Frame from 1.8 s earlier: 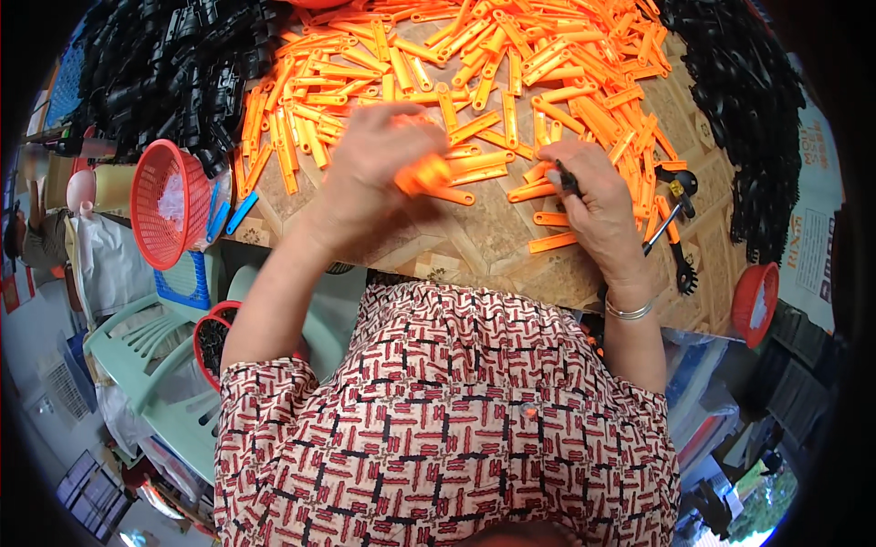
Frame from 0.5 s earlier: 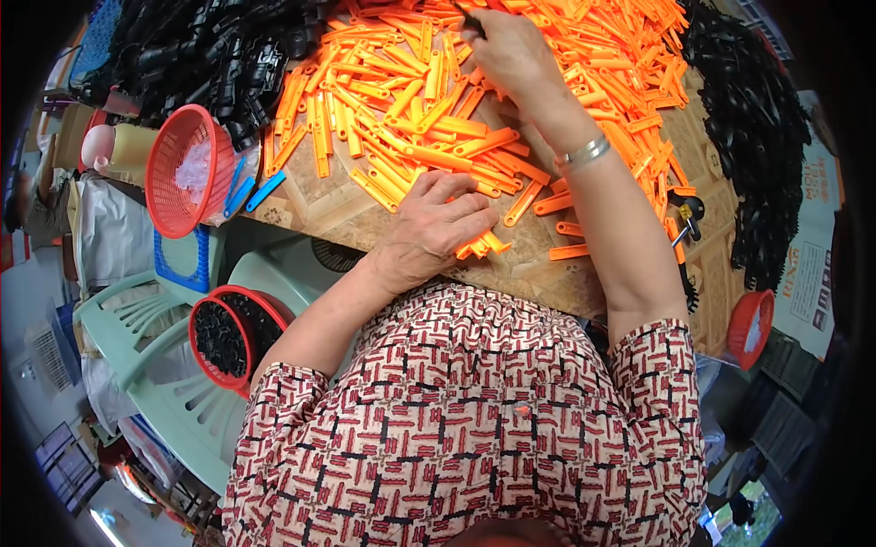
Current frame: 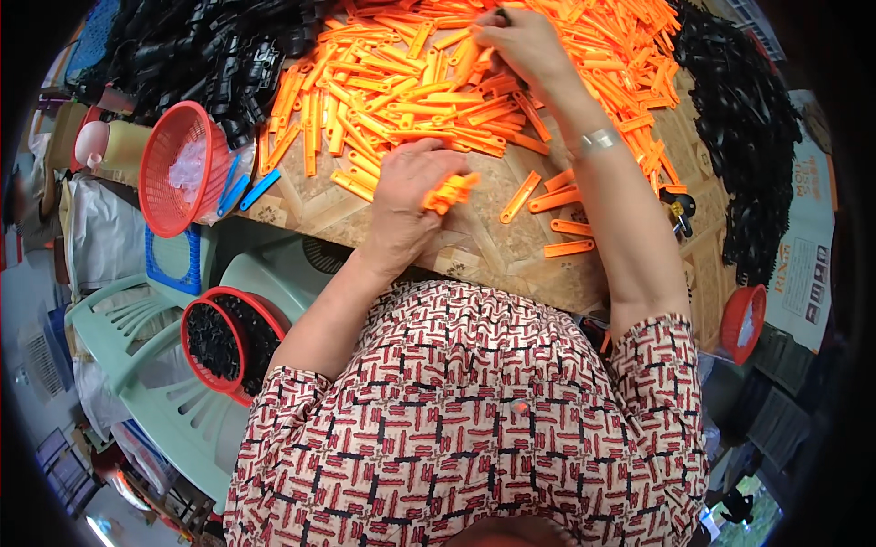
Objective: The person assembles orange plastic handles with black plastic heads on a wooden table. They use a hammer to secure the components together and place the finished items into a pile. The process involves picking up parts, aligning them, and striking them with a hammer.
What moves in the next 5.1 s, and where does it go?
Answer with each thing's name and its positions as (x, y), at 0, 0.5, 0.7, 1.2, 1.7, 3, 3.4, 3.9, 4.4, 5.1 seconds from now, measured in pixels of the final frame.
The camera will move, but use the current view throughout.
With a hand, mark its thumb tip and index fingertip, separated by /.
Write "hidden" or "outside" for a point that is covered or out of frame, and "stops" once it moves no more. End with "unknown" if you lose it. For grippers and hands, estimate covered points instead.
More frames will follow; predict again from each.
bunch of orange plastic handles: (449, 193) (482, 210) (490, 221) (478, 120) (383, 233) (495, 219) (456, 211) (497, 190) (505, 223) (487, 215)
black plastic utensil head: (501, 18) (558, 208) (560, 231) (558, 218) (562, 245) (604, 245) (595, 238) (605, 226) (593, 223) (589, 249)
left hand: (453, 187)/(463, 165) (496, 223)/(499, 196) (473, 222)/(487, 198) (466, 128)/(474, 101) (368, 230)/(382, 206) (476, 223)/(502, 193) (483, 200)/(490, 183) (526, 204)/(526, 203) (533, 231)/(535, 222) (519, 229)/(532, 216)
right hand: (475, 26)/(473, 30) (511, 214)/(510, 196) (559, 227)/(547, 193) (568, 222)/(551, 178) (565, 255)/(549, 218) (576, 227)/(558, 209) (571, 221)/(546, 206) (562, 215)/(547, 208) (540, 229)/(533, 226) (544, 262)/(525, 276)

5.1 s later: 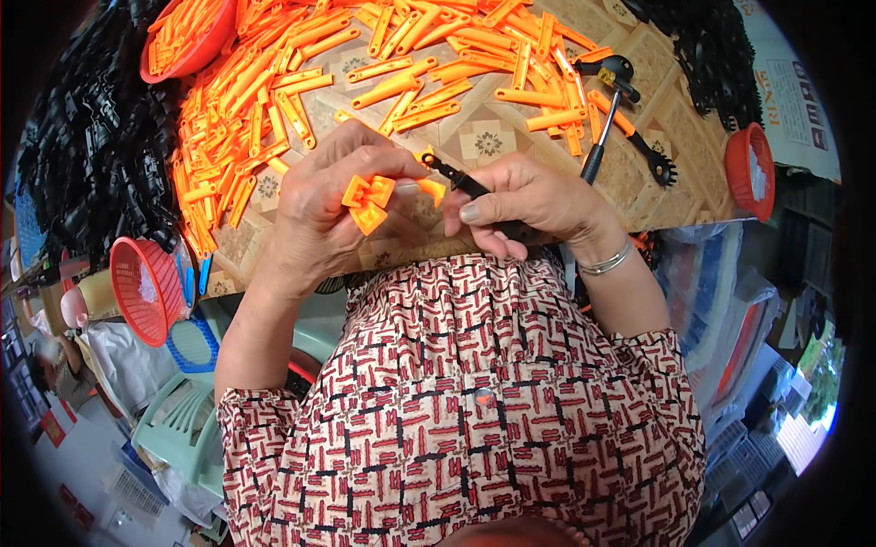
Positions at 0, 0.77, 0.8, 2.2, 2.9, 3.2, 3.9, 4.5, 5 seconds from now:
bunch of orange plastic handles: (367, 200) (406, 222) (410, 223) (362, 155) (386, 167) (351, 155) (318, 174) (347, 170) (368, 174)
black plastic utensil head: (472, 187) (458, 200) (464, 203) hidden (665, 132) stops
black plastic pasta server head: (609, 68) (609, 68) (609, 68) hidden (429, 118) (458, 121) (440, 141) (438, 151) (441, 155)
orange plastic handle: (428, 189) (435, 194) (443, 196) hidden (634, 70) stops
orange plastic handle: hidden hidden hidden hidden (405, 166) (409, 139) (382, 156) (402, 156) (409, 159)
left hand: (410, 194)/(415, 175) (416, 210)/(428, 175) (419, 208)/(431, 173) (391, 164)/(392, 150) (430, 181)/(420, 164) (392, 152)/(390, 156) (366, 173)/(359, 161) (383, 168)/(367, 161) (383, 163)/(367, 162)
right hand: (461, 212)/(453, 233) (455, 223)/(439, 199) (459, 217)/(444, 188) (583, 56)/(577, 48) (401, 146)/(397, 119) (415, 145)/(425, 120) (430, 163)/(420, 135) (434, 162)/(424, 136) (439, 161)/(433, 141)

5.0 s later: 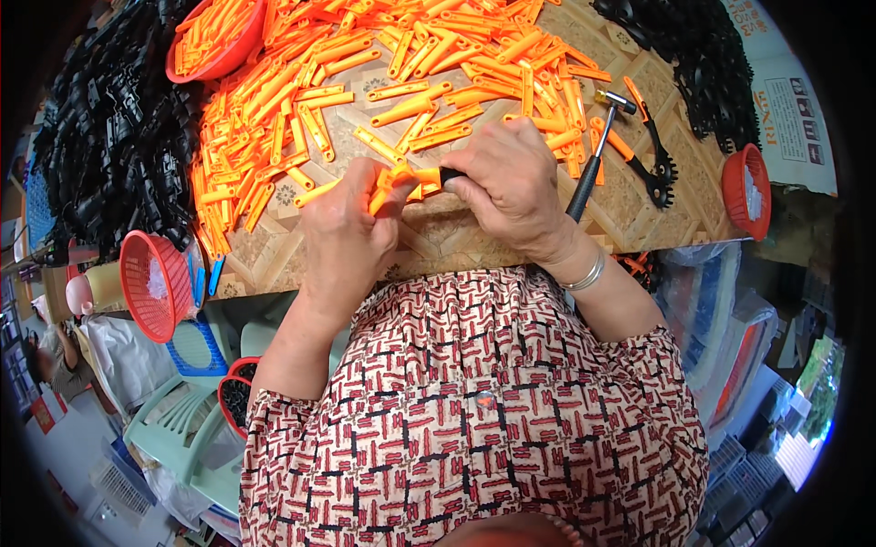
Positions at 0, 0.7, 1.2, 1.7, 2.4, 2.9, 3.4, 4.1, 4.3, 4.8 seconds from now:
bunch of orange plastic handles: (385, 190) (364, 179) (343, 224) (335, 243) (355, 211) (367, 195) (364, 179) (341, 181) (344, 171) (355, 214)
black plastic pasta server head: (453, 176) (557, 145) (593, 179) stops
black plastic spoon head: hidden hidden hidden hidden hidden hidden hidden hidden (448, 6) (473, 178)
bunch of black utensil heads: hidden (685, 14) (685, 14) outside (619, 2) outside (415, 10) (403, 23) (427, 63) (427, 63)
orange plastic handle: (423, 178) (509, 139) (529, 206) stops
orange plastic handle: hidden hidden hidden hidden hidden hidden hidden (362, 154) (375, 154) (411, 192)
left hand: (400, 181)/(384, 179) (387, 174)/(390, 161) (361, 198)/(363, 195) (363, 214)/(361, 221) (379, 197)/(376, 192) (382, 189)/(384, 182) (376, 175)/(377, 160) (350, 152)/(366, 139) (371, 163)/(379, 146) (400, 200)/(402, 182)
right hand: (452, 182)/(447, 163) (545, 161)/(558, 144) (753, 51)/(762, 62) (705, 8)/(707, 7) outside outside outside (432, 48)/(416, 36) (443, 26)/(437, 10) (457, 168)/(445, 158)

